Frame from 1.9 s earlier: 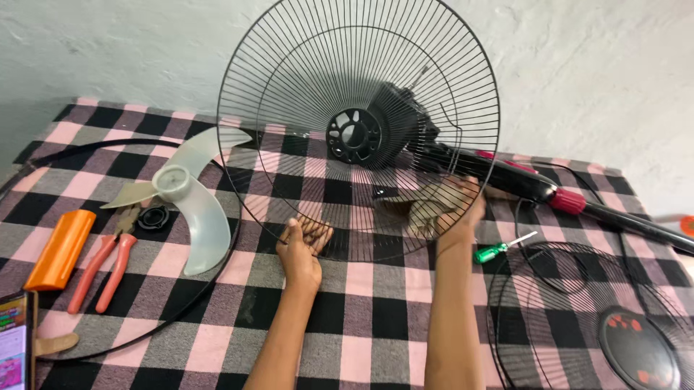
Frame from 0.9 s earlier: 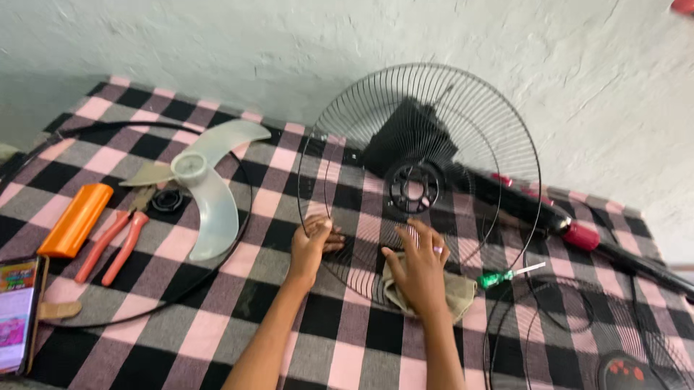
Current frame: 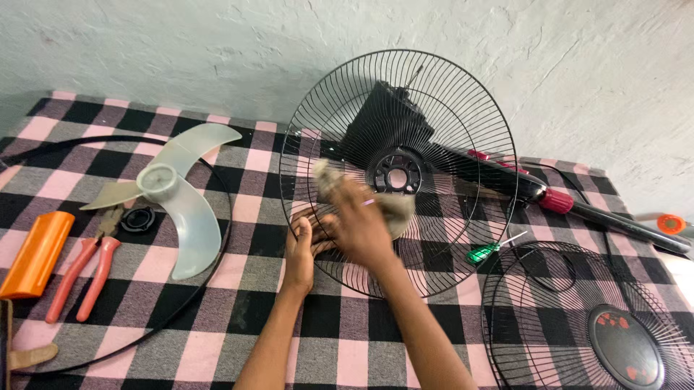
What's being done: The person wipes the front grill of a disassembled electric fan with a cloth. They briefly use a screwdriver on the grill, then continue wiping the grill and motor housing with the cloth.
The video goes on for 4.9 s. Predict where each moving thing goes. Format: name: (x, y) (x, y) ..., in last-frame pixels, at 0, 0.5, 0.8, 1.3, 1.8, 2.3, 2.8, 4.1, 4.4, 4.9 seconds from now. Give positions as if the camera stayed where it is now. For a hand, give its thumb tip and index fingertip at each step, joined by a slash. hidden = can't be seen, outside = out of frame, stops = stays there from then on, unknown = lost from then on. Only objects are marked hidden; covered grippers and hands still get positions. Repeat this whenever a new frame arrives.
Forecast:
black wire fan grill with open hub: (398, 175) (407, 174) (406, 177) (403, 181) (398, 181) (398, 179) (397, 180) (409, 184) (422, 184) (411, 175)
beige cloth: (367, 200) (404, 161) (344, 210) (367, 221) (360, 218) (361, 215) (360, 217) (378, 223) (389, 215) (326, 185)
left hand: (303, 220)/(319, 214) (297, 217)/(318, 211) (294, 213)/(316, 209) (88, 249)/(81, 253) outside (1, 299)/outside (2, 294)/outside (315, 204)/(305, 200) (306, 211)/(318, 197) (286, 204)/(309, 195)
right hand: (326, 221)/(336, 182) (384, 151)/(396, 127) (325, 230)/(317, 207) (340, 236)/(341, 217) (334, 234)/(335, 216) (333, 235)/(334, 217) (332, 234)/(333, 217) (356, 232)/(370, 201) (363, 222)/(379, 193) (298, 191)/(301, 163)

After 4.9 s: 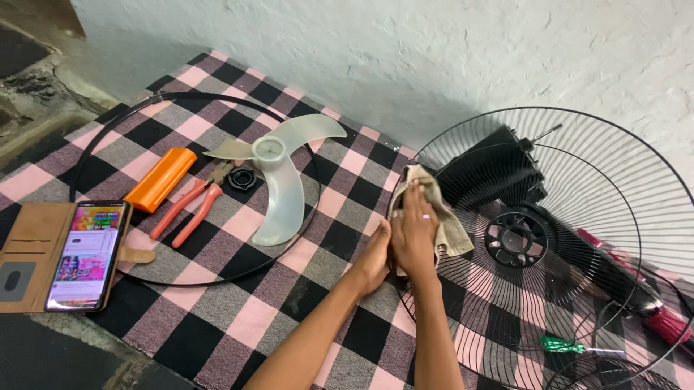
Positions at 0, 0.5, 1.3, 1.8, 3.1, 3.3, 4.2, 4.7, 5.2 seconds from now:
black wire fan grill with open hub: (522, 239) (511, 242) (508, 248) (513, 249) (499, 248) (500, 254) (506, 275) (506, 269) (514, 277)
beige cloth: (427, 217) (422, 296) (442, 319) (467, 259) (443, 262) (416, 286) (400, 267) (507, 226) (408, 259)
left hand: (381, 219)/(401, 217) (378, 223)/(393, 217) (375, 227)/(390, 222) (377, 225)/(395, 226) (375, 220)/(396, 221) (378, 227)/(397, 225) (377, 228)/(399, 237) (379, 225)/(398, 231) (381, 232)/(401, 237)
right hand: (397, 212)/(410, 186) (413, 329)/(399, 301) (420, 322)/(423, 321) (444, 239)/(469, 227) (424, 276)/(425, 252) (429, 290)/(425, 267) (398, 293)/(391, 262) (482, 242)/(498, 219) (397, 291)/(395, 265)

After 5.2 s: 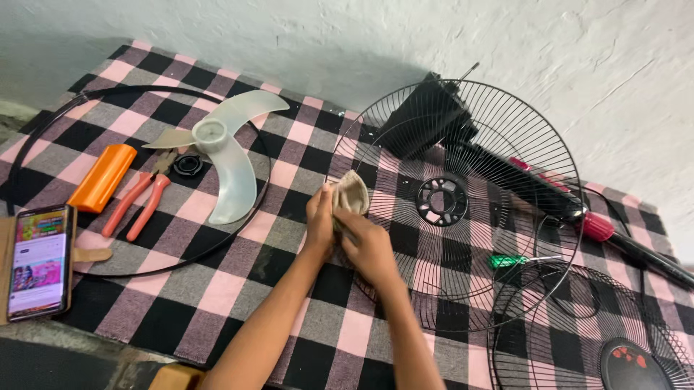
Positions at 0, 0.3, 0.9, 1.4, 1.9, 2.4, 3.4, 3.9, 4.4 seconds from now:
black wire fan grill with open hub: (446, 202) (441, 207) (442, 205) (442, 213) (449, 227) (438, 220) (431, 221) (437, 225) (442, 227)
beige cloth: (350, 204) (472, 205) (431, 216) (433, 177) (480, 167) (449, 200) (414, 198) (392, 181) (360, 202)
left hand: (324, 186)/(344, 189) (333, 184)/(343, 185) (331, 186)/(348, 190) (334, 190)/(350, 195) (342, 192)/(355, 197) (341, 191)/(350, 200) (343, 186)/(347, 200) (329, 188)/(338, 209) (325, 189)/(346, 197)
right hand: (345, 235)/(340, 211) (476, 205)/(479, 195) (382, 241)/(400, 223) (394, 194)/(416, 164) (466, 169)/(473, 151) (449, 191)/(445, 181) (404, 218)/(404, 198) (356, 190)/(370, 162) (357, 220)/(341, 202)

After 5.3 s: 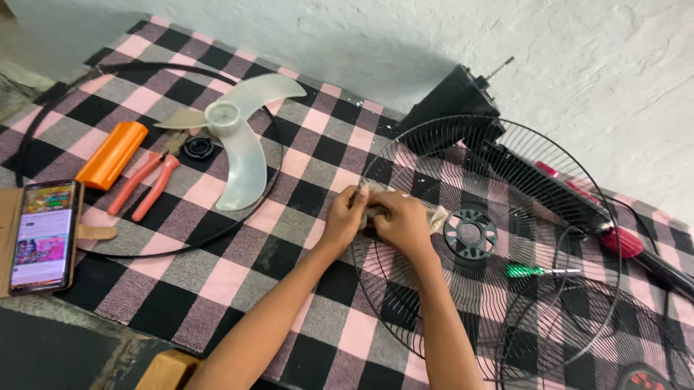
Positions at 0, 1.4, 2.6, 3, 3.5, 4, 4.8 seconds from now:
black wire fan grill with open hub: (474, 236) (468, 240) (465, 235) (475, 249) (474, 246) (477, 251) (478, 251)
beige cloth: (393, 211) (395, 194) (394, 203) (469, 188) (418, 196) (388, 202) (448, 180)
left hand: (367, 188)/(365, 206) (363, 191)/(364, 195) (363, 190)/(364, 190) (360, 192)/(370, 191) (357, 191)/(369, 194) (362, 194)/(372, 201) (361, 195)/(371, 195)
right hand: (381, 211)/(372, 196) (365, 224)/(373, 192) (375, 222)/(370, 193) (473, 209)/(479, 187) (369, 225)/(396, 192) (388, 237)/(380, 198) (425, 213)/(434, 189)

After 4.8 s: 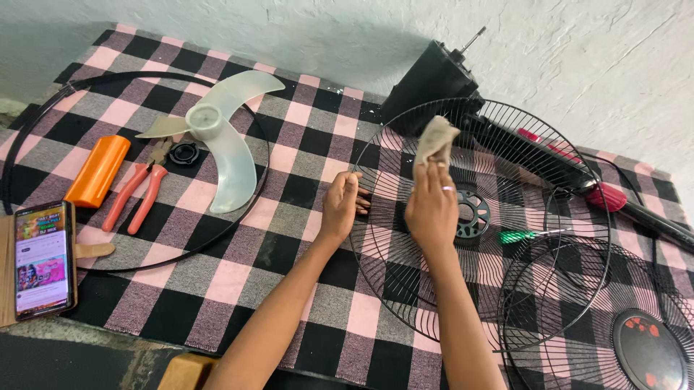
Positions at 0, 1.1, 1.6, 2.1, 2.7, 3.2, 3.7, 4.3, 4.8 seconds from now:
black wire fan grill with open hub: (470, 217) (472, 218) (473, 215) (474, 213) (467, 209) (462, 202) (463, 201) (465, 221) (463, 237)
beige cloth: (435, 152) (379, 177) (377, 181) (380, 181) (384, 187) (377, 185) (380, 182) (376, 229) (419, 168)
left hand: (352, 175)/(362, 175) (360, 180)/(359, 168) (362, 183)/(364, 176) (371, 184)/(361, 167) (355, 169)/(361, 172) (346, 168)/(355, 167) (349, 170)/(356, 174) (353, 173)/(360, 178) (358, 176)/(364, 176)
right hand: (416, 187)/(423, 163) (376, 205)/(376, 175) (371, 195)/(375, 167) (369, 196)/(366, 167) (366, 195)/(362, 164) (365, 186)/(366, 168) (375, 181)/(375, 158) (385, 242)/(366, 232) (397, 179)/(416, 157)

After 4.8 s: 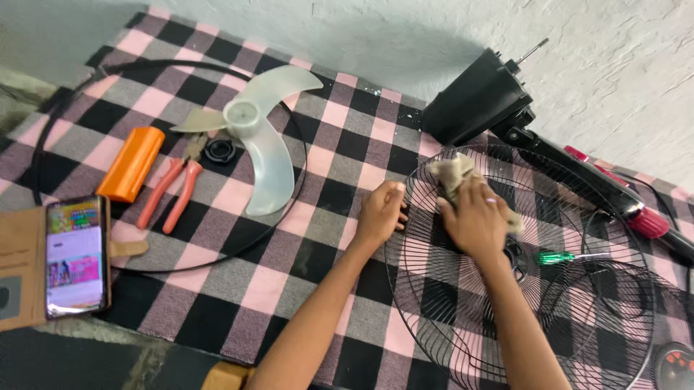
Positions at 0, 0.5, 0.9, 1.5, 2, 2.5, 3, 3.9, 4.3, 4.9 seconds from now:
black wire fan grill with open hub: (510, 262) (504, 264) (512, 266) (490, 166) (486, 158) (494, 151) (493, 145) (491, 144) (491, 143) (489, 136)
beige cloth: (466, 186) (414, 248) (446, 346) (574, 203) (471, 184) (420, 199) (485, 161) (483, 160) (483, 158) (479, 152)
left hand: (401, 189)/(405, 188) (403, 191)/(399, 179) (402, 199)/(406, 180) (371, 175)/(368, 169) (367, 178)/(392, 176) (367, 177)/(390, 178) (372, 178)/(391, 174) (375, 179)/(392, 174) stops
right hand: (441, 195)/(464, 174) (415, 269)/(402, 253) (469, 374)/(435, 347) (568, 220)/(581, 201) (447, 220)/(473, 189) (430, 223)/(422, 206) (449, 203)/(492, 168) (441, 206)/(494, 164) (441, 207)/(494, 164) (440, 202)/(488, 160)

